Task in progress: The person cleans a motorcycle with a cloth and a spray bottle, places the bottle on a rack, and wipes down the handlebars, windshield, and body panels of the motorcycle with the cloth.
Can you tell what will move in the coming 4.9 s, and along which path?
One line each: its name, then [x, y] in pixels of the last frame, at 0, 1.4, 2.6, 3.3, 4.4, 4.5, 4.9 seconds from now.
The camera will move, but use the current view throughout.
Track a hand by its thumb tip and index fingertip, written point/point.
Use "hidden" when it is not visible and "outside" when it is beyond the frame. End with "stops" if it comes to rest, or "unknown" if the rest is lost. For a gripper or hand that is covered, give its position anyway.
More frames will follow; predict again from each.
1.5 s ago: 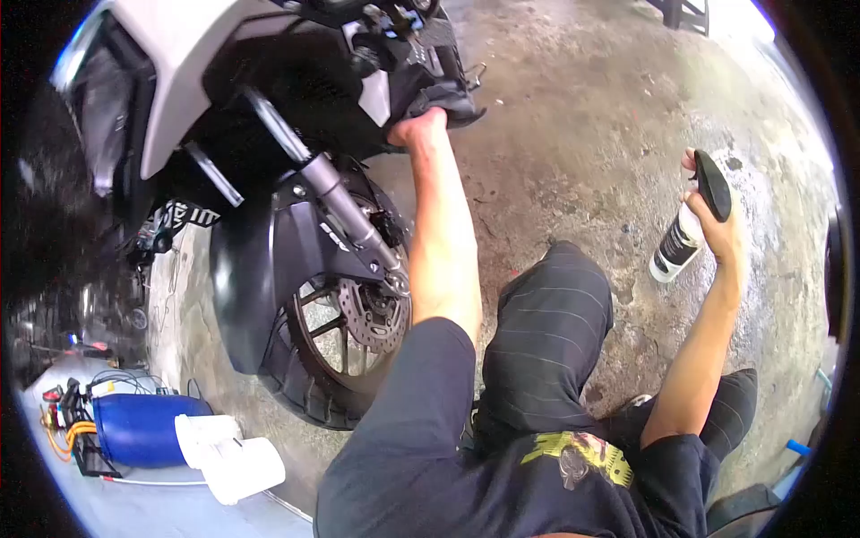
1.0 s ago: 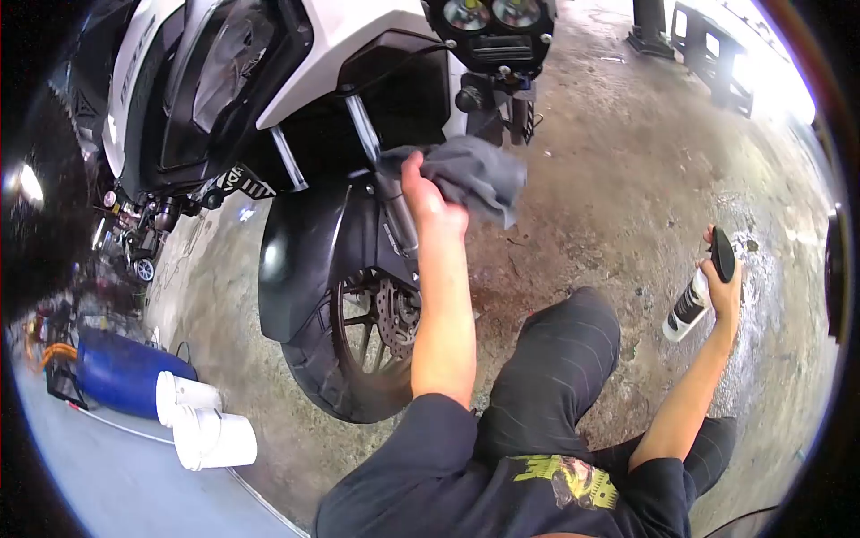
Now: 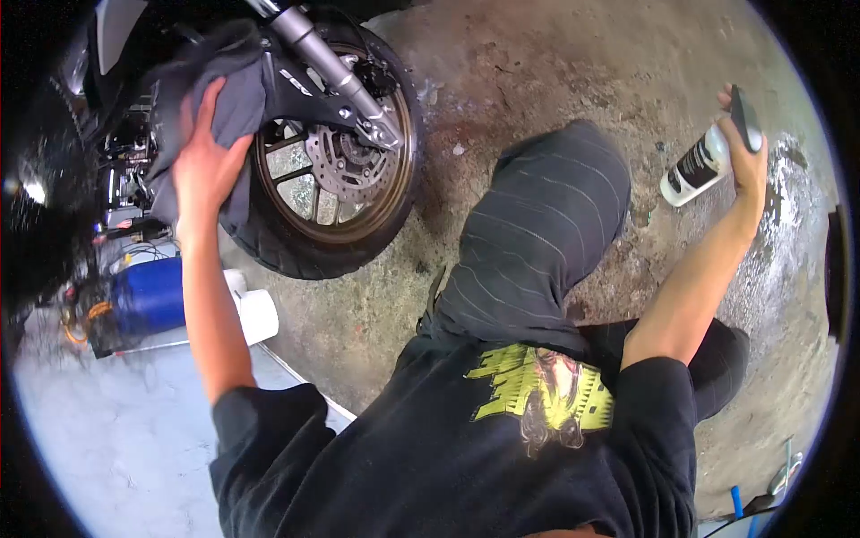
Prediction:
blue-gray microfiber cloth: [222, 114] hidden [391, 24] [419, 115] [184, 161] [211, 165] [241, 164]
white spray bottle with black label and trigger: [705, 157] [723, 188] [720, 198] [745, 210] outside outside outside
left hand: [246, 123]/[223, 89] [300, 124]/[298, 110] [411, 21]/[372, 12] [427, 134]/[422, 103] [157, 246]/[176, 197] [185, 245]/[213, 204] [212, 227]/[235, 221]
right hand: [723, 118]/[724, 92] [735, 136]/[739, 97] [733, 169]/[737, 130] [759, 185]/[766, 159] outside/[739, 510] outside outside

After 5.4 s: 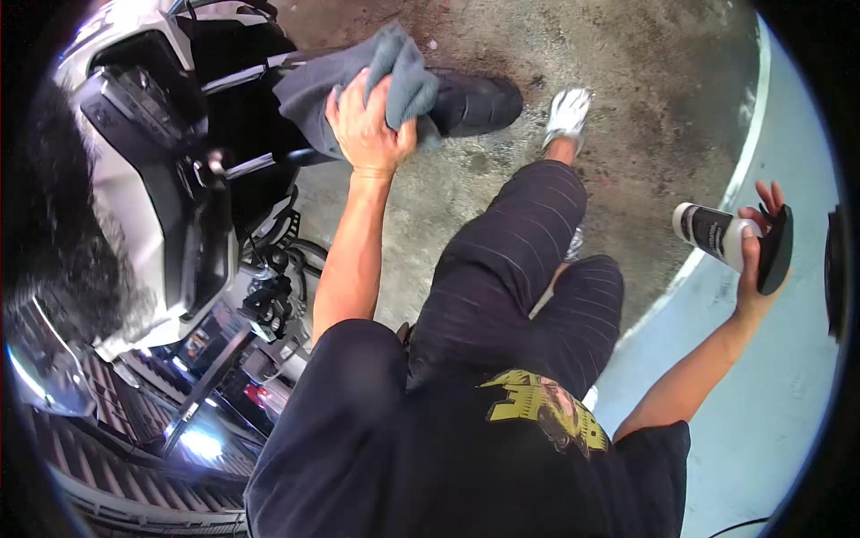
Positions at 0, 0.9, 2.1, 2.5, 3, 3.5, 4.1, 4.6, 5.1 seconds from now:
blue-gray microfiber cloth: [363, 87] [437, 86] [343, 109] [462, 76] [390, 8] [350, 214] [285, 176] [301, 185] [282, 240]
white spray bottle with black label and trigger: [726, 237] [639, 253] [615, 256] [624, 290] [617, 274] [634, 219] [645, 245] [647, 243] [637, 230]
left hand: [412, 110]/[392, 79] [401, 83]/[412, 73] [372, 104]/[358, 104] [454, 66]/[442, 81] [357, 29]/[355, 12] [337, 221]/[326, 208] [283, 170]/[285, 168] [291, 191]/[288, 183] [267, 252]/[260, 232]
right hand: [750, 226]/[771, 187] [679, 282]/[707, 266] [633, 267]/[669, 248] [642, 312]/[678, 300] [639, 295]/[672, 280] [655, 227]/[684, 202] [664, 247]/[690, 230] [670, 251]/[695, 234] [664, 237]/[686, 224]

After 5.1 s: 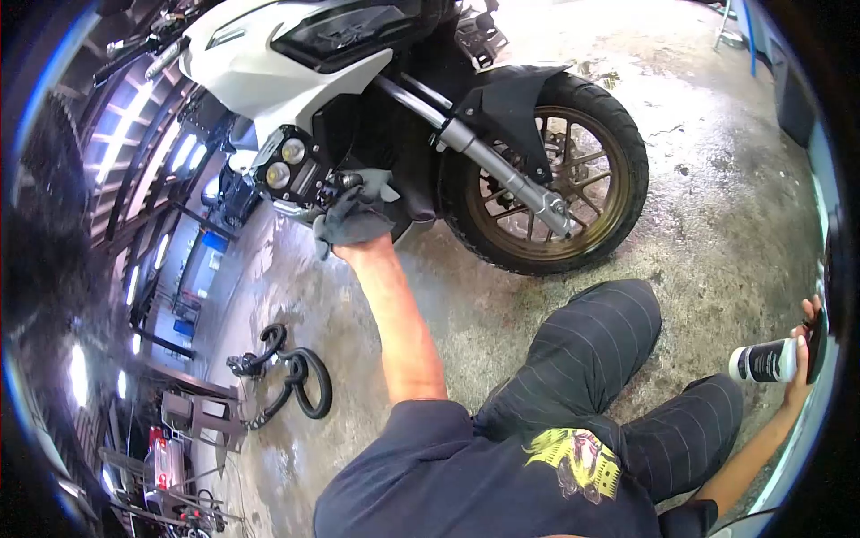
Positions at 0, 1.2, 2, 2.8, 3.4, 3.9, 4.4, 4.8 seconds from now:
blue-gray microfiber cloth: [353, 215] [323, 105] [331, 81] [153, 344] outside outside hidden hidden
white spray bottle with black label and trigger: [774, 360] [810, 312] hidden [221, 326] [160, 396] [156, 459] outside hidden
left hand: [332, 203]/[348, 183] [313, 63]/[299, 108] outside/[333, 15] [118, 338]/[134, 331] [146, 530]/outside unknown

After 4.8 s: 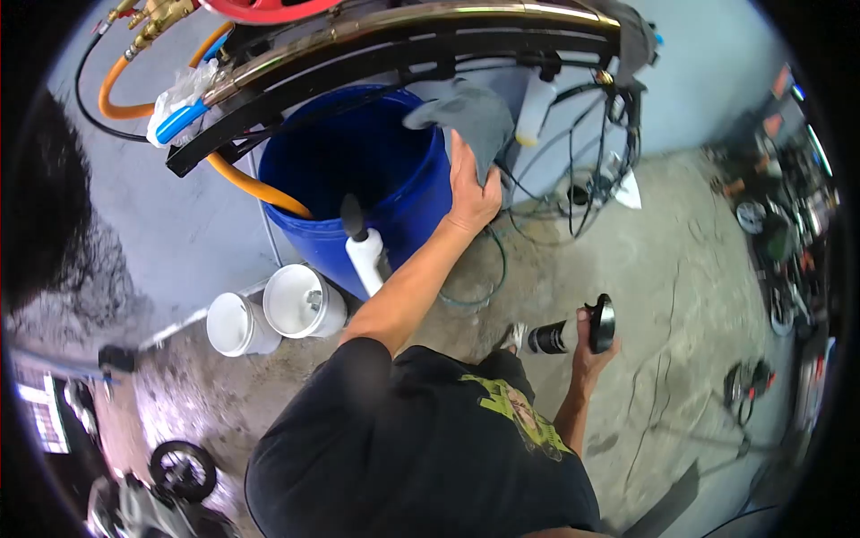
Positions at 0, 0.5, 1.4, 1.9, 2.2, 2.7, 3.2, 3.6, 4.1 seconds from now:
blue-gray microfiber cloth: [470, 121] [369, 128] [418, 147] [452, 132] [433, 142] [438, 125] [415, 115] stops
white spray bottle with black label and trigger: [564, 335] [559, 158] [497, 124] [495, 140] [515, 132] [488, 109] [488, 109] [488, 109] hidden
gray microfiber towel: [634, 43] [634, 43] [634, 43] [634, 43] [634, 43] [634, 43] [652, 44] [685, 334] [355, 535]
left hand: [485, 166]/[474, 130] [420, 105]/[408, 79] [441, 97]/[421, 81] [455, 73]/[424, 52] [456, 95]/[429, 80] [424, 73]/[403, 58] [520, 220]/[506, 219] [499, 394]/[455, 406] [381, 529]/[366, 535]
right hand: [583, 316]/[591, 311] [574, 137]/[583, 118] [502, 93]/[510, 82] [520, 67]/[516, 66] [508, 72]/[505, 60] [615, 98]/[617, 93] [670, 68]/[662, 63] [642, 314]/[618, 338] [295, 481]/[268, 468]

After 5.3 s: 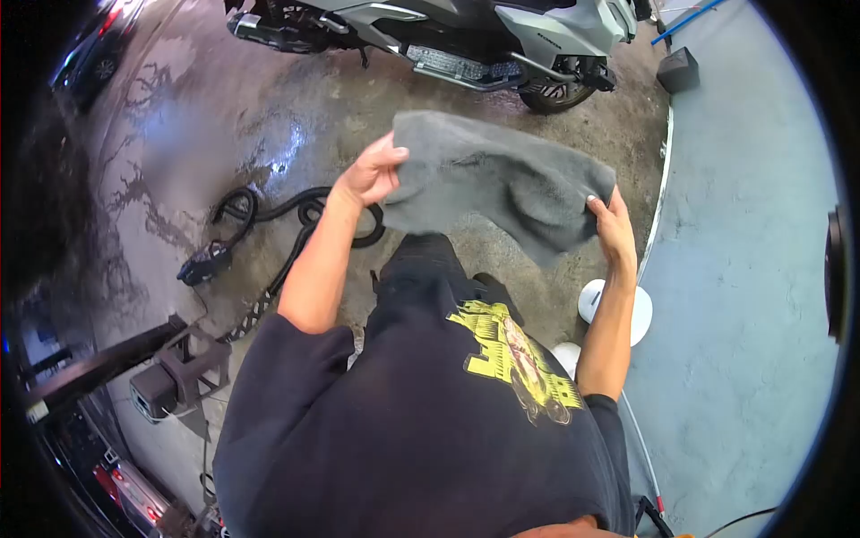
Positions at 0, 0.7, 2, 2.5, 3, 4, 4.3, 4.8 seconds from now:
gray microfiber towel: [500, 182] [672, 14] hidden hidden hidden hidden outside outside
left hand: [390, 130]/[427, 126] outside/[698, 1] unknown

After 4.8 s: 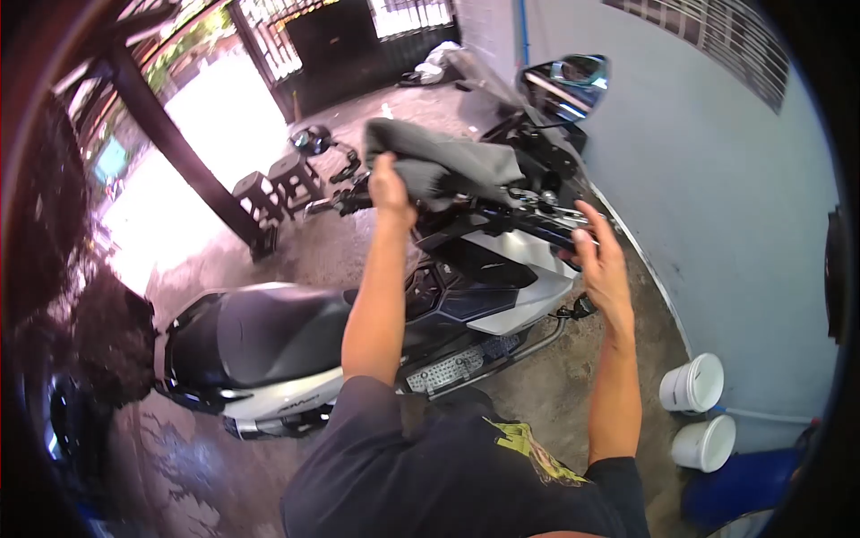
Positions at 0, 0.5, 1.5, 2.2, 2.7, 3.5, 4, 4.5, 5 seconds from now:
gray microfiber towel: [437, 161] [316, 156] [305, 162] [316, 166] [327, 134] [452, 171] [481, 138] [442, 154] [690, 309]
left hand: [392, 156]/[405, 147] [316, 153]/[308, 147] [312, 168]/[300, 154] [317, 167]/[307, 151] [308, 118]/[316, 117] [460, 167]/[453, 171] [471, 127]/[484, 126] [405, 144]/[431, 132] [680, 295]/[681, 282]
right hand: [580, 232]/[579, 206] [590, 222]/[597, 203] [595, 223]/[605, 205] [592, 221]/[602, 205] [588, 222]/[598, 204] [586, 224]/[586, 206] [587, 229]/[585, 206] [575, 239]/[588, 210] [735, 301]/[736, 286]

